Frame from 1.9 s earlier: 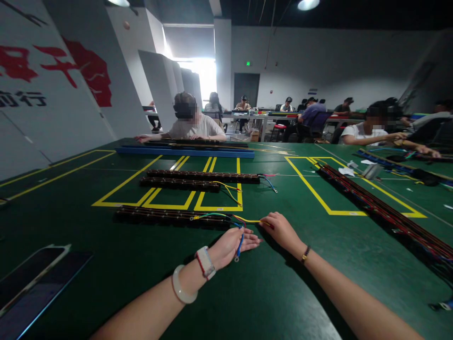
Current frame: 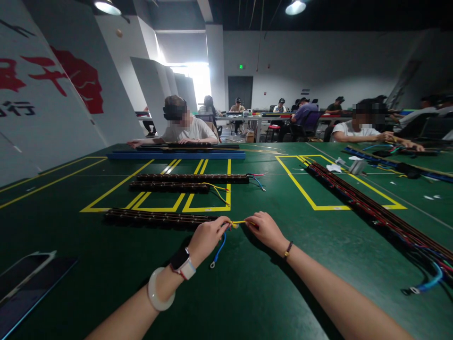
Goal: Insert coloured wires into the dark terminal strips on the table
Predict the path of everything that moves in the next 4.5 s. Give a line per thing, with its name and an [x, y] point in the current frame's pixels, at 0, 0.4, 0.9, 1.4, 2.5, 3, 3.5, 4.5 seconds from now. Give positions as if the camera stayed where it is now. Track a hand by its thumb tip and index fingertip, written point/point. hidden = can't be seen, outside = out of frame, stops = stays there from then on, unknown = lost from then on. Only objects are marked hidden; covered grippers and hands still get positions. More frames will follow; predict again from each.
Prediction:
dark terminal strip with yellow and blue wires: [163, 220] [162, 219] [162, 219] [168, 219] [159, 194] stops
left hand: [229, 226]/[231, 223] [230, 235]/[225, 237] [227, 234]/[227, 235] [226, 235]/[229, 239] [228, 252]/[224, 260] [233, 259]/[227, 266] [239, 268]/[233, 269] [238, 267]/[232, 268]
right hand: [247, 224]/[245, 223] [247, 224]/[245, 224] [240, 236]/[242, 231] [254, 217]/[254, 215] [192, 199]/[200, 190] [285, 194]/[291, 187] [369, 219]/[387, 226] unknown

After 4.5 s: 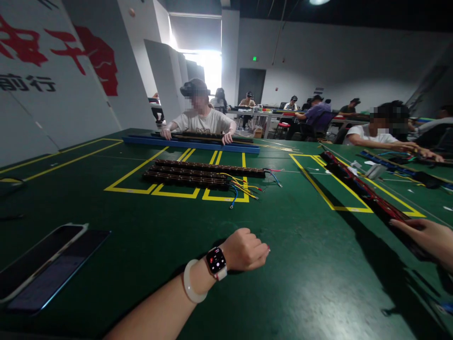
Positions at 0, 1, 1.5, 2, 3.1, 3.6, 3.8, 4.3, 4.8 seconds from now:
dark terminal strip with red and blue wires and attached black socket: hidden [169, 202] [172, 202] [176, 201] [180, 204] [182, 203] [181, 202] [183, 200] [186, 199]
left hand: [267, 253]/[259, 254] [268, 277]/[260, 269] [259, 244]/[252, 249] [245, 221]/[237, 233] [258, 226]/[258, 232] [253, 229]/[256, 235] stops

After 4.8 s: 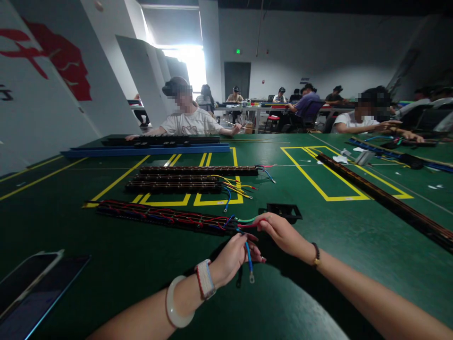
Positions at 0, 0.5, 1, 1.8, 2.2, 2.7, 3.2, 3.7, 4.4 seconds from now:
dark terminal strip with red and blue wires and attached black socket: [166, 216] [165, 215] [165, 217] [173, 218] [176, 222] [175, 220] stops
left hand: [247, 235]/[255, 239] [253, 236]/[255, 243] [251, 235]/[255, 241] [251, 247]/[238, 260] [249, 238]/[239, 254] [258, 242]/[248, 255] [255, 235]/[253, 247] [259, 231]/[267, 231] [259, 227]/[264, 233]
right hand: [259, 223]/[254, 229] [215, 214]/[216, 217] [260, 204]/[253, 207] [256, 227]/[247, 222] [252, 227]/[246, 206] [265, 211]/[257, 202] [269, 232]/[259, 219] [270, 232]/[263, 231] [264, 241]/[263, 239]

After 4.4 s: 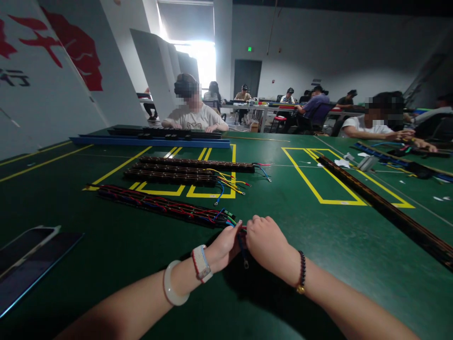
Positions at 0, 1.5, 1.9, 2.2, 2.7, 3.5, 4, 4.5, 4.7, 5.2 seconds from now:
left hand: [244, 221]/[249, 228] [241, 222]/[243, 235] [241, 223]/[241, 236] [240, 222]/[244, 233] [237, 222]/[244, 230] [243, 226]/[245, 233] [244, 227]/[242, 237] [236, 240]/[224, 244] [242, 234]/[227, 249] [242, 234]/[235, 243]
right hand: [247, 236]/[247, 234] [254, 208]/[248, 208] [245, 203]/[241, 204] [250, 214]/[246, 211] [248, 226]/[243, 226] [214, 206]/[214, 210] [246, 218]/[239, 214] [246, 218]/[239, 215] [246, 219]/[239, 214] [226, 219]/[220, 207]

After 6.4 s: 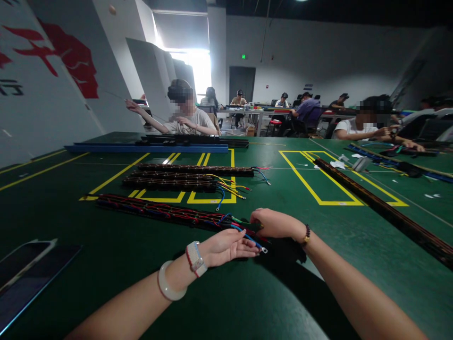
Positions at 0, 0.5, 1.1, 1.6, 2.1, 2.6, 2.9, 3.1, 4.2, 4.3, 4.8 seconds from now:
left hand: [247, 231]/[254, 241] [251, 233]/[258, 238] [249, 232]/[252, 241] [249, 235]/[251, 242] [246, 235]/[248, 243] [247, 232]/[254, 243] [242, 231]/[251, 245] [246, 232]/[251, 245] [247, 235]/[243, 244] [246, 236]/[240, 246] [244, 240]/[233, 250]
right hand: [257, 233]/[252, 227] [256, 231]/[251, 233] [260, 221]/[251, 224] [246, 220]/[247, 222] [243, 216]/[242, 216] [256, 253]/[245, 244] [258, 230]/[251, 230] [240, 212]/[241, 217] [254, 222]/[242, 218] stops

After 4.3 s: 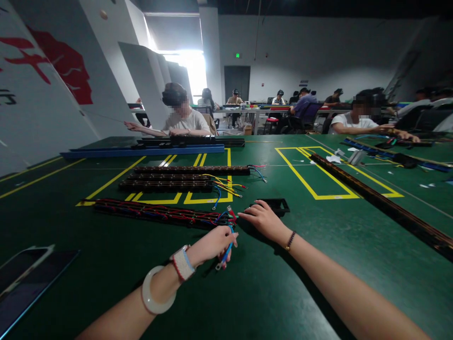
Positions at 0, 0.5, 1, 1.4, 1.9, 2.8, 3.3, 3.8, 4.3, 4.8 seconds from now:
left hand: [241, 233]/[236, 243] [239, 237]/[228, 248] [238, 240]/[229, 248] [240, 239]/[233, 251] [244, 238]/[246, 237] [248, 230]/[251, 229] [248, 227]/[249, 230] [249, 226]/[247, 230] [248, 226]/[249, 226] [242, 221]/[247, 230]
right hand: [249, 219]/[238, 215] [247, 219]/[238, 212] [241, 214]/[240, 213] [256, 218]/[248, 206] [257, 221]/[253, 219] [251, 237]/[253, 234] [244, 251]/[248, 239] [248, 244]/[253, 238] [256, 229]/[263, 233] [254, 212]/[252, 213]

